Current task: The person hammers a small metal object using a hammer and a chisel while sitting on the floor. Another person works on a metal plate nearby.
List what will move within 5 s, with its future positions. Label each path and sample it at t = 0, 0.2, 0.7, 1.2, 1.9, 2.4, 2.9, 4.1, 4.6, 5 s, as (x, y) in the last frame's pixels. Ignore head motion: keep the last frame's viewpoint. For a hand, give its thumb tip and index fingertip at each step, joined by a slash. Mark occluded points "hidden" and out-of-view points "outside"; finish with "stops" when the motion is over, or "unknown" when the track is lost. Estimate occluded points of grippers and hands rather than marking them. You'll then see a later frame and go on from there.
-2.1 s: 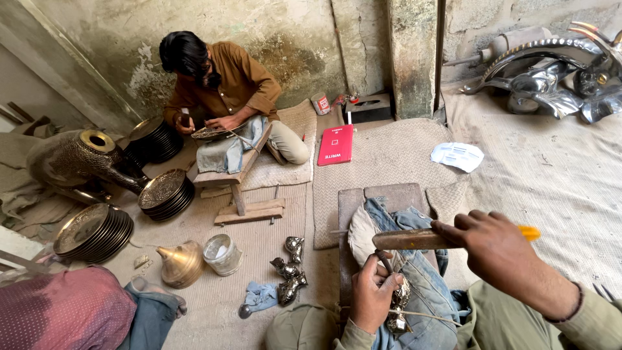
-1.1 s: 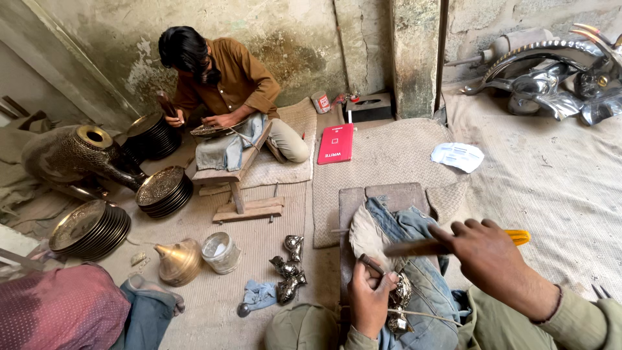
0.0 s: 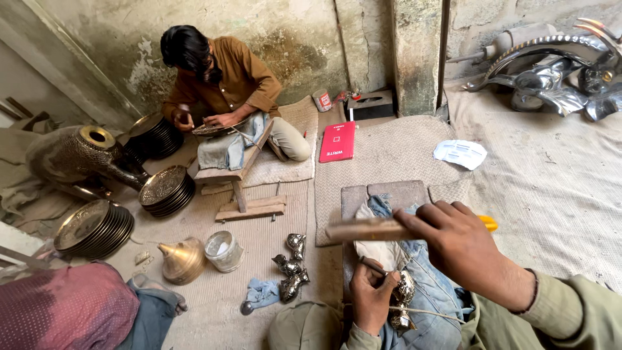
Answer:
flat hammer bar with yellow handle end: (403, 229) (413, 234) (451, 256) (471, 253) (469, 259) (466, 249) (470, 247) (465, 252) (495, 297) (517, 267)
small dark metal chisel: (376, 268) (375, 267) (395, 272) (404, 270) (402, 270) (403, 269) (404, 265) (402, 261) (400, 281) (404, 283)
left hand: (397, 272)/(383, 269) (397, 271)/(383, 268) (409, 280)/(397, 267) (415, 283)/(407, 262) (413, 283)/(403, 267) (415, 282)/(407, 260) (415, 281)/(410, 260) (412, 275)/(402, 263) (409, 290)/(402, 276) (415, 293)/(407, 273)
right hand: (430, 237)/(396, 211) (436, 240)/(403, 214) (470, 269)/(463, 245) (487, 266)/(476, 250) (484, 266)/(474, 246) (480, 260)/(477, 247) (489, 260)/(475, 246) (487, 260)/(479, 246) (485, 317)/(489, 297) (505, 288)/(505, 263)

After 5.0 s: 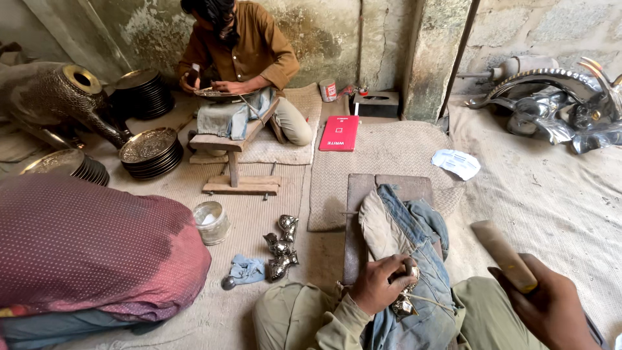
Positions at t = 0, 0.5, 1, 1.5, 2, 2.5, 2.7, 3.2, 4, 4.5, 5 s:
flat hammer bar with yellow handle end: (512, 265) (491, 264) (478, 269) (489, 268) (479, 272) (489, 267) (481, 270) (484, 268) (458, 237) (463, 245) (458, 237)
small dark metal chisel: (406, 269) (408, 268) (410, 266) (411, 266) (410, 267) (410, 267) (410, 269) (395, 263) (399, 256) stops
left hand: (416, 279)/(411, 260) (418, 278)/(410, 257) (421, 278)/(412, 264) (418, 279)/(415, 259) (420, 280)/(415, 264) (417, 282)/(416, 262) (418, 281)/(413, 268) (408, 269)/(402, 257) stops
right hand: (498, 283)/(501, 261) (506, 287)/(497, 258) (502, 289)/(492, 264) (504, 285)/(494, 265) (499, 285)/(493, 265) (504, 287)/(500, 263) (506, 284)/(492, 257) (492, 281)/(492, 265) (476, 247)/(474, 241) (484, 245)/(474, 236) (481, 244)/(474, 231)

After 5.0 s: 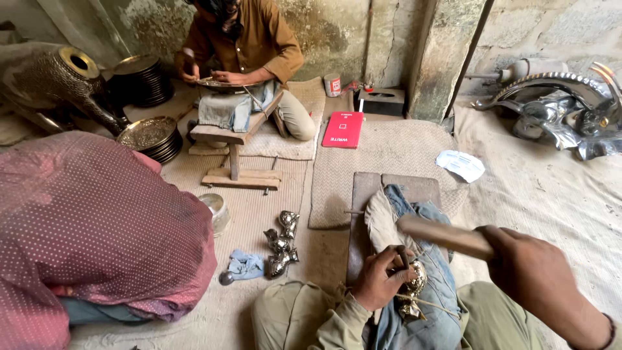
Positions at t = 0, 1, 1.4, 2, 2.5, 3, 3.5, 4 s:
flat hammer bar with yellow handle end: (466, 242) (475, 252) (472, 235) (487, 272) (493, 269) (496, 267) (503, 266) (501, 261)
small dark metal chisel: (404, 259) (406, 261) (402, 260) (407, 257) (423, 258) stops
left hand: (417, 271)/(411, 254) (419, 271)/(412, 258) (415, 276)/(405, 268) (414, 270)/(410, 255) (422, 274)/(430, 252) stops
right hand: (490, 250)/(484, 237) (498, 254)/(489, 241) (487, 251)/(476, 233) (509, 273)/(505, 272) (510, 274)/(504, 267) (522, 284)/(513, 262) (511, 284)/(507, 263) (518, 286)/(512, 266)

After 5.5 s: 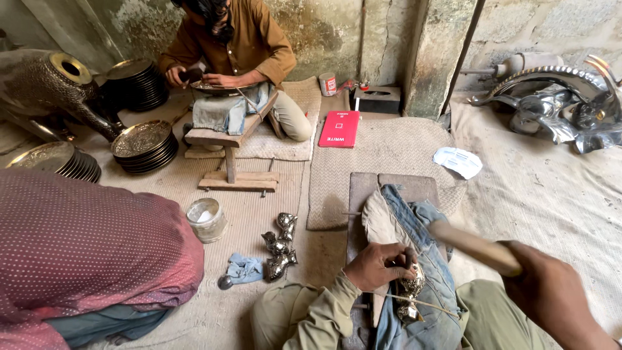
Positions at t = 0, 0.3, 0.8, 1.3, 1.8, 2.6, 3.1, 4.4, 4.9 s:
flat hammer bar with yellow handle end: (492, 255) (480, 247) (457, 243) (451, 287) (440, 291) (467, 313) (467, 308) (417, 254) (419, 260)
small dark metal chisel: (409, 260) (403, 258) (399, 255) (382, 245) (405, 262) (415, 276) (379, 269) (371, 306) (372, 312)
left hand: (412, 275)/(412, 262) (411, 277)/(406, 268) (407, 274)/(398, 264) (391, 254)/(387, 243) (405, 271)/(408, 257) (419, 291)/(421, 274) (386, 282)/(385, 269) (403, 327)/(391, 300) (393, 321)/(383, 291)
right hand: (500, 268)/(498, 253) (497, 264)/(484, 245) (479, 246)/(469, 238) (446, 302)/(450, 279) (418, 307)/(427, 301) (455, 345)/(467, 320) (453, 342)/(468, 317) (410, 278)/(417, 259) (410, 281)/(417, 265)

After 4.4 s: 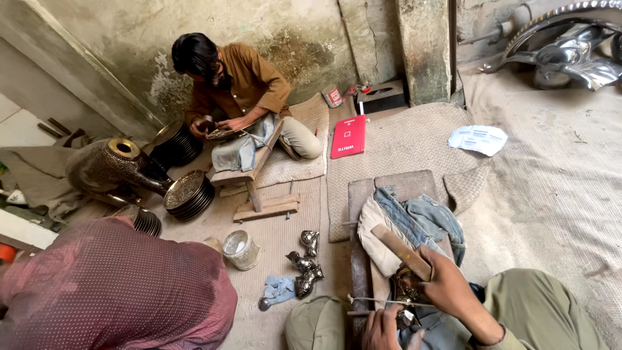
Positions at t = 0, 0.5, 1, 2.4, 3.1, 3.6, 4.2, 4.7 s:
flat hammer bar with yellow handle end: (410, 258) (413, 263) (460, 272) (438, 255) (437, 258) (447, 261) (444, 260) (442, 269)
small dark metal chisel: (379, 316) (375, 322) (374, 282) (379, 278) (381, 279) (380, 278) (382, 280) (385, 285)
left hand: (415, 334)/(398, 308) (398, 329)/(384, 300) (391, 284)/(380, 276) (396, 282)/(384, 282) (396, 282)/(385, 282) (396, 284)/(385, 279) (399, 287)/(387, 281) (401, 290)/(391, 288)
right hand: (405, 284)/(412, 263) (406, 287)/(413, 269) (446, 296)/(461, 278) (459, 266)/(418, 236) (464, 273)/(419, 237) (471, 273)/(429, 240) (475, 277)/(431, 241) (468, 284)/(429, 245)

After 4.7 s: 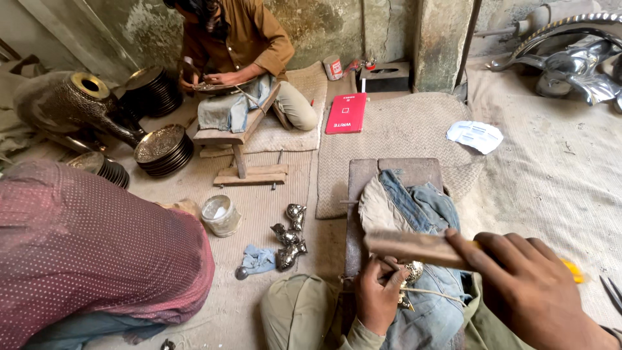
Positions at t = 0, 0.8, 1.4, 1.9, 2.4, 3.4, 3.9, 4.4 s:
flat hammer bar with yellow handle end: (462, 255) (489, 286) (517, 275) (511, 299) (518, 305) (461, 283) (466, 253) (465, 254)
small dark metal chisel: (390, 262) (396, 291) (390, 305) hidden hidden (386, 240) (395, 246) (395, 246)
left hand: (406, 269)/(396, 266) (411, 285)/(412, 273) (416, 302)/(409, 292) (435, 343)/(432, 330) (424, 345)/(424, 333) (395, 255)/(392, 239) (402, 262)/(400, 247) (401, 260)/(401, 246)
right hand: (485, 273)/(453, 229) (507, 299)/(480, 266) (536, 309)/(530, 274) (503, 320)/(511, 291) (498, 326)/(509, 300) (486, 299)/(470, 272) (486, 270)/(459, 241) (490, 268)/(469, 242)

